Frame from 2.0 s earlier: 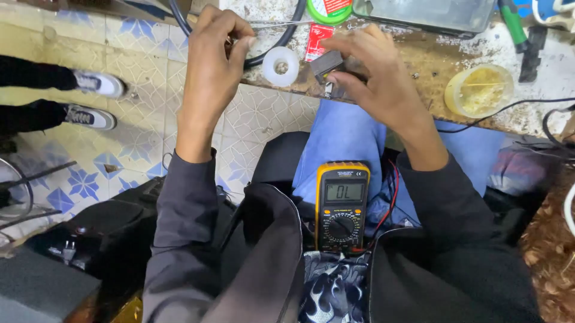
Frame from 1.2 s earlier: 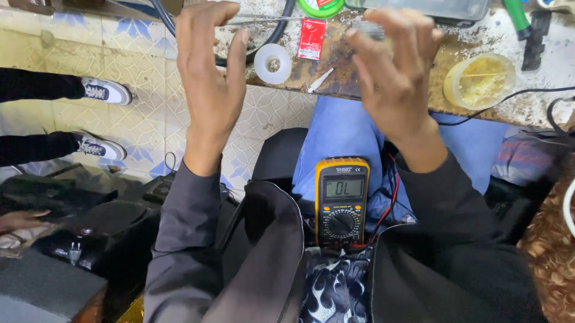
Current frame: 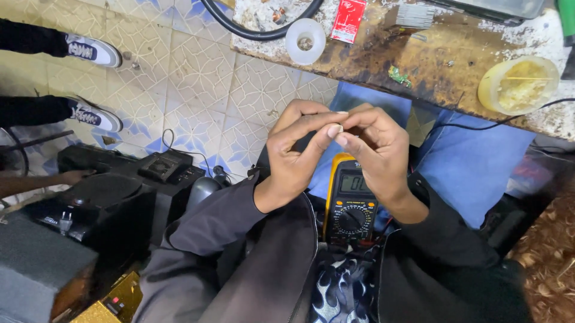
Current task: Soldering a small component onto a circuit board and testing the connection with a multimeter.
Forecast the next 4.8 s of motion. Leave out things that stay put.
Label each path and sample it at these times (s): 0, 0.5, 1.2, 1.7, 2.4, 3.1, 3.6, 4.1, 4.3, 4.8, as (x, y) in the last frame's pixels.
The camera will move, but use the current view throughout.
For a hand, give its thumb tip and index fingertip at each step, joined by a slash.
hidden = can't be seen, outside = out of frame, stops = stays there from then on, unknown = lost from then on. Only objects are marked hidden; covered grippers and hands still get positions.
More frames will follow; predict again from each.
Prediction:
small metal connector on a white strip: (340, 128) (342, 129) (337, 134) (338, 133) (298, 134) (312, 94) (320, 95) (330, 112) stops
soldering iron: hidden hidden hidden hidden hidden hidden hidden outside outside (423, 137)
left hand: (335, 124)/(343, 110) (325, 121)/(339, 116) (326, 121)/(334, 120) (309, 114)/(323, 115) (287, 125)/(312, 126) (310, 93)/(324, 85) (318, 100)/(329, 88) (330, 115)/(340, 108) stops
right hand: (340, 134)/(345, 127) (342, 138)/(347, 128) (340, 142)/(340, 133) (340, 140)/(342, 132) (362, 115)/(358, 100) unknown

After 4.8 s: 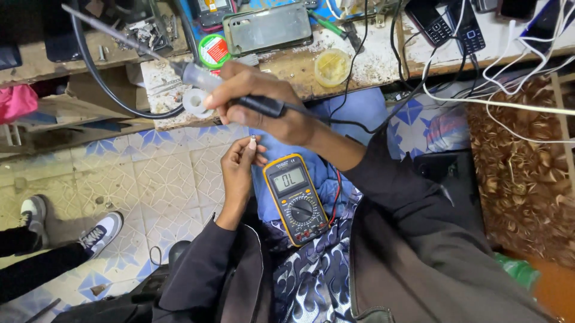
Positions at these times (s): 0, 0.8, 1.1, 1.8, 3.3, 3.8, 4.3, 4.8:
small metal connector on a white strip: (252, 142) (232, 139) stops
soldering iron: (207, 81) (287, 141) (301, 142) (302, 133) (296, 121) (295, 121) (307, 119) (308, 117)
left hand: (253, 142)/(259, 138) (231, 141)/(236, 134) (233, 140)/(234, 133) (230, 141)/(232, 136) (225, 141)/(228, 135) (225, 141)/(227, 135) (227, 142)/(228, 136) (229, 139)/(232, 135)
right hand: (231, 115)/(208, 106) (302, 150)/(294, 158) (311, 147)/(316, 142) (308, 141)/(310, 132) (308, 115)/(302, 115) (307, 114)/(302, 115) (321, 110)/(314, 114) (318, 108)/(312, 117)

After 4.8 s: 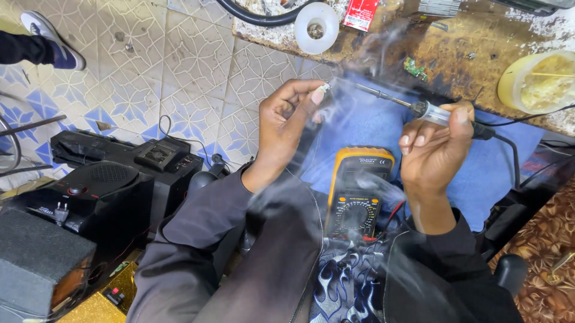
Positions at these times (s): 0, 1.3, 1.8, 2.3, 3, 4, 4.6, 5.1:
small metal connector on a white strip: (323, 90) (324, 90) (321, 87) (318, 84) (313, 76) stops
soldering iron: (434, 114) (446, 118) (424, 136) (415, 135) (398, 131) (395, 130) (396, 130) (416, 119)
left hand: (319, 94)/(325, 87) (321, 98)/(326, 86) (318, 96)/(323, 85) (316, 90)/(320, 81) (312, 82)/(316, 74) stops
right hand: (459, 113)/(441, 117) (467, 121)/(456, 119) (431, 150)/(443, 143) (421, 150)/(432, 146) (401, 149)/(409, 146) (398, 146)/(405, 144) (400, 147)/(408, 144) (436, 128)/(434, 123)

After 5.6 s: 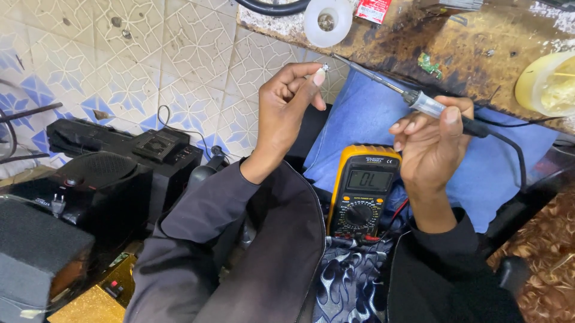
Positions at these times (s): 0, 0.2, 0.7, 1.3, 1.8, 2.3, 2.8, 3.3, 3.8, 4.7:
small metal connector on a white strip: (322, 71) (322, 71) (322, 72) (322, 72) (328, 92) (333, 112) (338, 103) (361, 90) (412, 65) (388, 42)
soldering iron: (427, 105) (426, 104) (427, 105) (427, 105) (468, 120) outside outside (483, 84) (489, 95) (518, 130)
left hand: (320, 78)/(324, 69) (321, 77)/(326, 69) (321, 79)/(325, 69) (319, 78)/(324, 71) (327, 95)/(331, 89) (338, 114)/(343, 108) (346, 105)/(345, 98) (358, 99)/(350, 96) (410, 79)/(402, 70) (386, 57)/(376, 48)
right hand: (452, 111)/(438, 107) (453, 109)/(437, 106) (453, 109)/(438, 106) (453, 110)/(438, 106) (496, 130)/(478, 114) outside outside (461, 122)/(472, 93) (467, 132)/(476, 106) (492, 164)/(512, 148)

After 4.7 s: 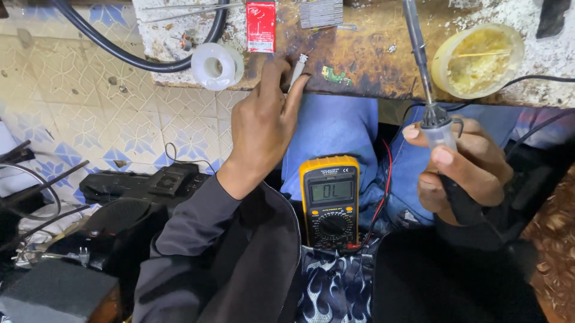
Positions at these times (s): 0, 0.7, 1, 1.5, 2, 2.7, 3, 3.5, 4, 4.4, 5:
soldering iron: (439, 136) (447, 146) (450, 149) (381, 142) (394, 135) (391, 139) (393, 135) (444, 159) (429, 163) (423, 158) (418, 157)
white solder wire spool: (217, 66) (225, 67) (248, 126) (324, 143) (334, 157) (338, 151) (319, 141) (301, 116) (304, 114) stops
left hand: (305, 82)/(290, 78) (207, 97)/(230, 40) (263, 105)/(258, 87) (348, 149)/(329, 123) (361, 165)/(360, 147) (358, 161)/(345, 147) (343, 143)/(341, 140) (319, 110)/(311, 103) (310, 109)/(307, 99) stops
right hand: (423, 176)/(436, 158) (430, 180)/(444, 165) (432, 184)/(448, 167) (354, 167)/(369, 159) (366, 155)/(377, 147) (369, 153)/(374, 154) (370, 148)/(373, 149) (438, 180)/(456, 174) (444, 186)/(454, 173) (439, 181)/(446, 169) (432, 181)/(441, 168)

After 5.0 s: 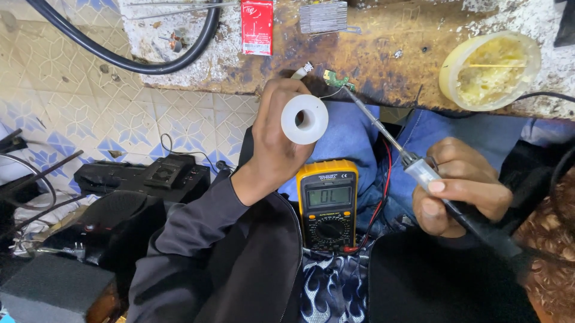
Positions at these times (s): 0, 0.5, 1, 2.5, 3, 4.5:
soldering iron: (421, 171) (417, 173) (415, 173) (415, 172) (436, 180) (426, 175)
white solder wire spool: (305, 119) (304, 119) (305, 118) (308, 114) (310, 124) (316, 117)
left hand: (309, 111)/(307, 103) (311, 113)/(309, 101) (312, 110)/(307, 101) (312, 109)/(311, 96) (315, 115)/(315, 106) (317, 113)/(319, 99)
right hand: (435, 198)/(445, 185) (422, 201)/(424, 186) (419, 202)/(426, 186) (421, 199)/(426, 185) (448, 206)/(452, 197) (430, 197)/(434, 189)

